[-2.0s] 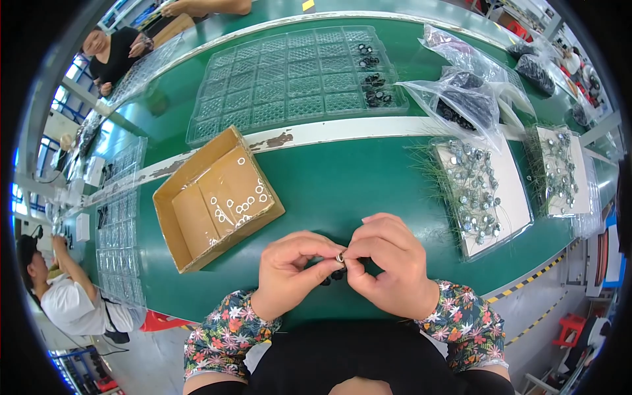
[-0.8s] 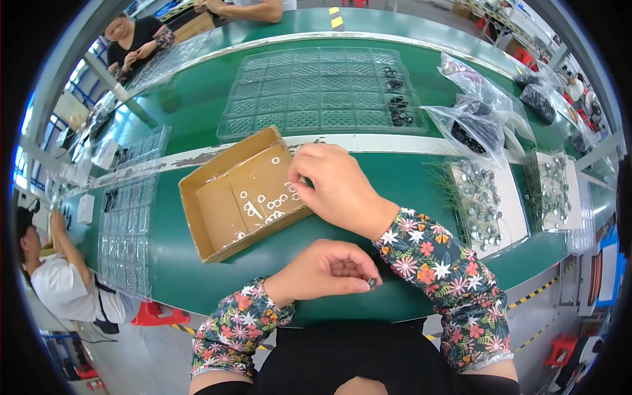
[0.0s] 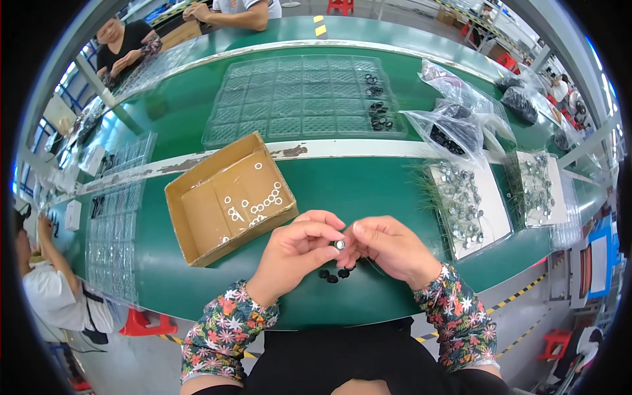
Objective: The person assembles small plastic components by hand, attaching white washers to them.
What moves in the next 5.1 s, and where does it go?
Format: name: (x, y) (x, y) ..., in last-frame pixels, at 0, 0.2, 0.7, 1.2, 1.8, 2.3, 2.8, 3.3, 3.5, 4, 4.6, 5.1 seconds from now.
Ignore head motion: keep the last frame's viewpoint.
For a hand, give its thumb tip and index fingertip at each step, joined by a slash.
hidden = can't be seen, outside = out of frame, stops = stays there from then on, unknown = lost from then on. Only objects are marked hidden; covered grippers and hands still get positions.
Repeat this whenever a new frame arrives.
small silver disc with wires: (340, 245) (341, 248) (342, 243) (346, 245) (379, 226) (362, 240) (354, 242) (348, 242) (349, 243) (347, 245) stops
round black plastic housing: hidden hidden hidden hidden (324, 275) (335, 245) (336, 240) (337, 239) (338, 240) (338, 243) (341, 245) (343, 247)
left hand: (339, 253)/(345, 238) (339, 255)/(346, 242) (337, 248)/(350, 234) (339, 251)/(355, 234) (323, 281)/(335, 270) (335, 254)/(348, 235) (335, 251)/(342, 232) (332, 248)/(339, 229) (332, 249)/(340, 228) (332, 250)/(342, 232) (335, 252)/(342, 237) (338, 253)/(345, 239)
right hand: (361, 223)/(347, 248) (359, 234)/(344, 256) (358, 238)/(343, 247) (360, 242)/(344, 243) (389, 231)/(378, 220) (368, 248)/(365, 231) (360, 249)/(361, 234) (356, 250)/(360, 235) (356, 251)/(361, 236) (354, 252)/(362, 238) stops

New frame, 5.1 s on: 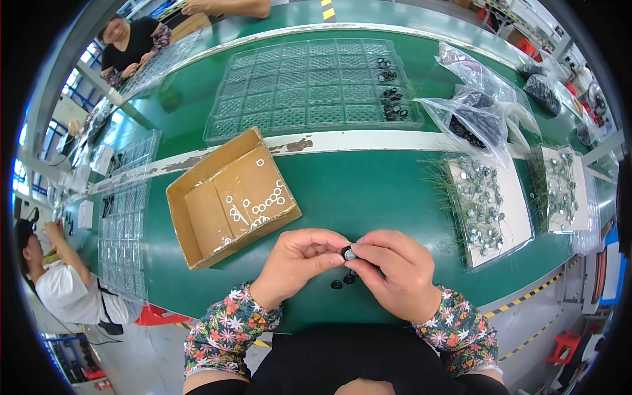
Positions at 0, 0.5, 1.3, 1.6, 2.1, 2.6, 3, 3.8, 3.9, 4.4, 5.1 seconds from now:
left hand: (341, 259)/(349, 244) (342, 262)/(351, 248) (345, 265)/(356, 252) (346, 270)/(357, 258) (343, 258)/(354, 246) (344, 259)/(356, 246) (345, 266)/(357, 255) (342, 262)/(352, 253) (341, 261)/(351, 251) (345, 265)/(354, 253) (347, 258)/(355, 241)

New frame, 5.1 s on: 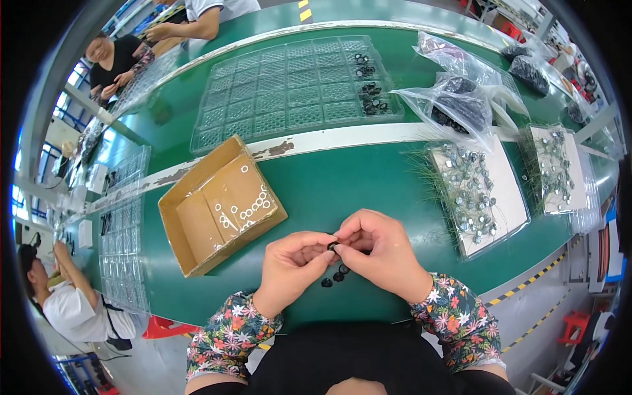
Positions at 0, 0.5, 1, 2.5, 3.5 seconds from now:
left hand: (334, 257)/(340, 239) (334, 257)/(341, 241) (327, 244)/(333, 224) (297, 79)/(296, 72) (350, 39)/(349, 35)
right hand: (344, 248)/(346, 240) (345, 246)/(347, 240) (340, 244)/(340, 227) (382, 246)/(383, 238) (380, 275)/(378, 260)

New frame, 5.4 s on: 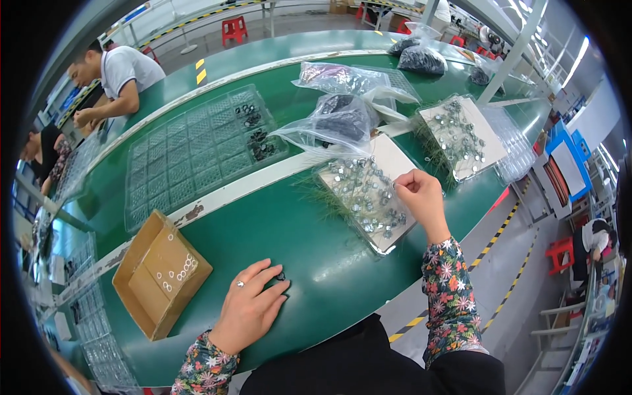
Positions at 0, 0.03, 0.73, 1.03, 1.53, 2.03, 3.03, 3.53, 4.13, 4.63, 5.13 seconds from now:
small silver disc with wires: hidden hidden (303, 251) (271, 266) (257, 280) (266, 282) (265, 286) (266, 285) stops
left hand: (284, 298)/(288, 284) (285, 298)/(290, 284) (312, 268)/(303, 244) (278, 274)/(272, 261) (265, 287)/(258, 274) (271, 291)/(266, 272) (272, 295)/(267, 280) (273, 293)/(268, 281) (275, 295)/(272, 281) stops
right hand: (403, 186)/(403, 187) (402, 186)/(403, 186) (315, 246)/(315, 243) (289, 258)/(289, 255) (288, 254)/(290, 252) (276, 278)/(273, 283) (287, 287)/(276, 281) (286, 287)/(278, 282) (283, 287)/(282, 282) (283, 285)/(279, 283) (284, 281)/(281, 276)

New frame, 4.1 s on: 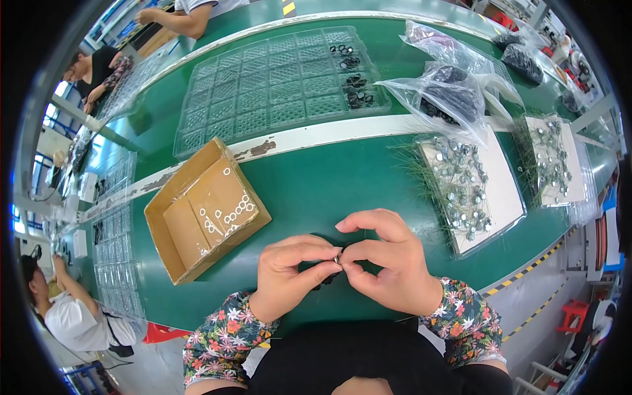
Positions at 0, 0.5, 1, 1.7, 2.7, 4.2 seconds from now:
small silver disc with wires: (339, 259) (338, 259) (339, 255) (336, 251) (317, 239) (329, 250)
left hand: (340, 268)/(342, 253) (339, 267)/(342, 253) (337, 264)/(342, 249) (333, 260)/(338, 245) (319, 248)/(320, 236) (327, 252)/(334, 242)
right hand: (354, 263)/(357, 259) (355, 260)/(353, 259) (357, 256)/(358, 252) (353, 257)/(356, 252) (348, 263)/(329, 237) (345, 257)/(348, 250)

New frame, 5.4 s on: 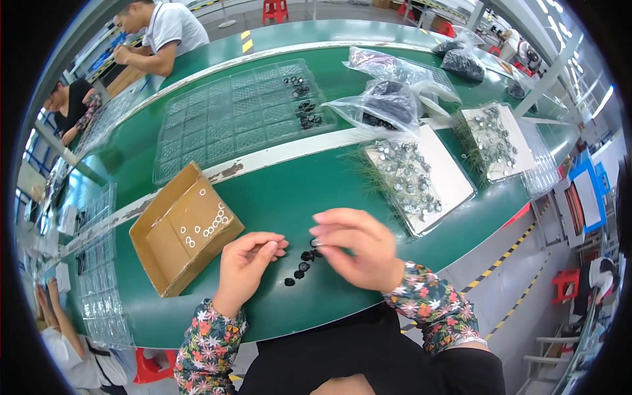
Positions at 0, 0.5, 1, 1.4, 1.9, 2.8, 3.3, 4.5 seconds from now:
shallow brown cardboard box: (185, 229) (182, 231) (199, 204) (244, 102) (246, 110) stops
clear tray of wired silver discs: (419, 179) (419, 179) (419, 179) (419, 179) (419, 179) (410, 179) (415, 196) (297, 223)
small silver disc with wires: (315, 243) (425, 246) (379, 276) (433, 256) hidden hidden hidden hidden
left hand: (278, 244)/(287, 238) (217, 260)/(209, 239) (211, 264)/(213, 256) (240, 137)/(243, 123) (290, 157)/(291, 132) (380, 191)/(369, 185) (375, 202)/(368, 195) (221, 276)/(227, 247)
right hand: (332, 246)/(332, 240) (434, 249)/(434, 246) (390, 280)/(392, 276) (440, 265)/(444, 260) (478, 223)/(480, 216) (446, 159)/(452, 154) (456, 181)/(451, 173) (377, 184)/(362, 163)

